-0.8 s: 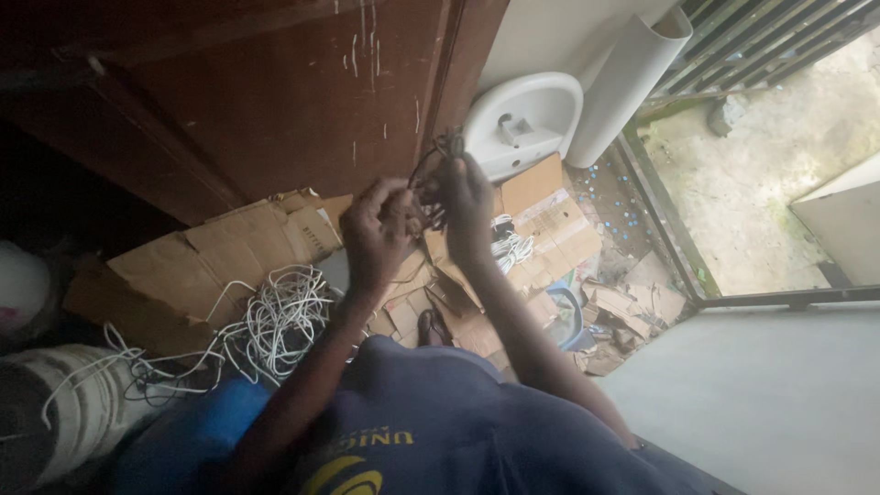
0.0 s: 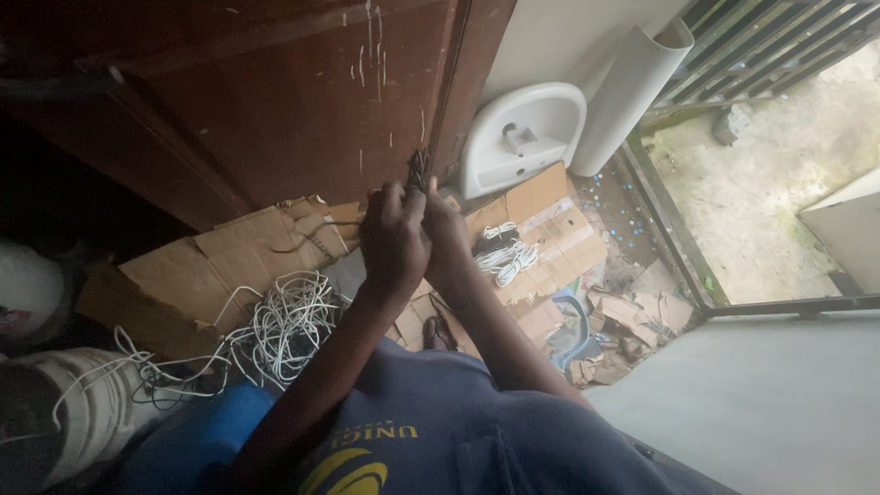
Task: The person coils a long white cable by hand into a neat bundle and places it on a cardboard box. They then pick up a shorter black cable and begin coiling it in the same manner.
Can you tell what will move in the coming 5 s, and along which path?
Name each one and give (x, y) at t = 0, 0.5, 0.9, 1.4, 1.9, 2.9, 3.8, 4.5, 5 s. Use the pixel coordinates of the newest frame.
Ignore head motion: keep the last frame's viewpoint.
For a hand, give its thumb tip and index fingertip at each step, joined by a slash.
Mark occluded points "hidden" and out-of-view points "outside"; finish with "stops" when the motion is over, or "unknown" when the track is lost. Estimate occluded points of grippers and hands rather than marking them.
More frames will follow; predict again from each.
black cable: (418, 186) (429, 193) (457, 148) (458, 197) (419, 207) (427, 196) (412, 218) (474, 162) (455, 179)
left hand: (416, 207)/(417, 193) (383, 197)/(382, 188) (439, 201)/(426, 165) (432, 234)/(436, 222) (406, 212)/(414, 226) (396, 208)/(399, 210) (414, 172)/(407, 167) (445, 216)/(442, 197) (435, 215)/(425, 201)
right hand: (430, 181)/(403, 189) (451, 153)/(430, 163) (464, 129)/(447, 143) (429, 166)/(431, 170) (419, 211)/(404, 193) (450, 165)/(422, 166) (406, 189)/(389, 199) (461, 154)/(463, 156) (444, 170)/(431, 161)

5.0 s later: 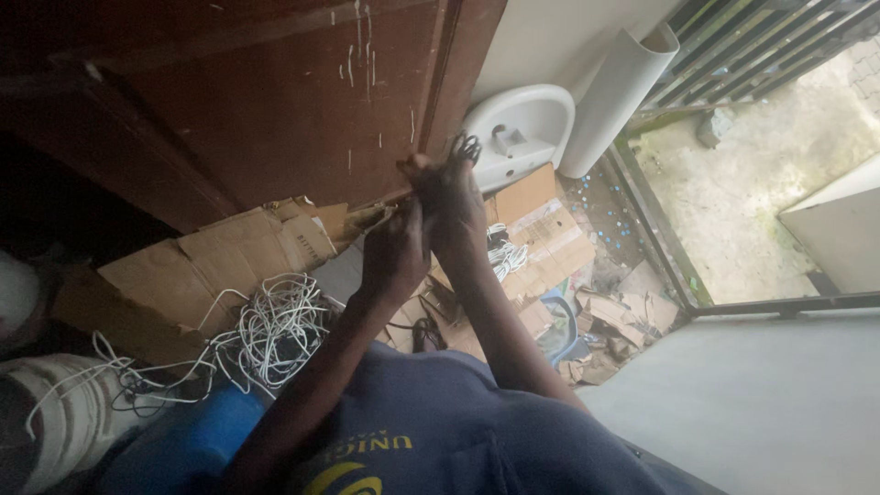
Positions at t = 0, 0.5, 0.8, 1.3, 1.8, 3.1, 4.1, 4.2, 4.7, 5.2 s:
black cable: (450, 182) (411, 226) (411, 230) (432, 201) (448, 190) (426, 251) (450, 256) (449, 250) (467, 227) (472, 207)
left hand: (429, 218)/(420, 204) (406, 224)/(406, 239) (392, 215)/(390, 225) (416, 219)/(418, 207) (434, 228)/(430, 215) (420, 210)/(419, 207) (422, 251)/(421, 241) (420, 248)/(422, 235) (438, 252)/(436, 243) (452, 248)/(445, 234)
right hand: (438, 172)/(425, 163) (408, 239)/(399, 209) (425, 232)/(419, 224) (445, 175)/(420, 176) (474, 164)/(446, 178) (422, 213)/(412, 232) (441, 235)/(433, 253) (443, 223)/(433, 240) (474, 204)/(484, 210) (462, 194)/(481, 180)

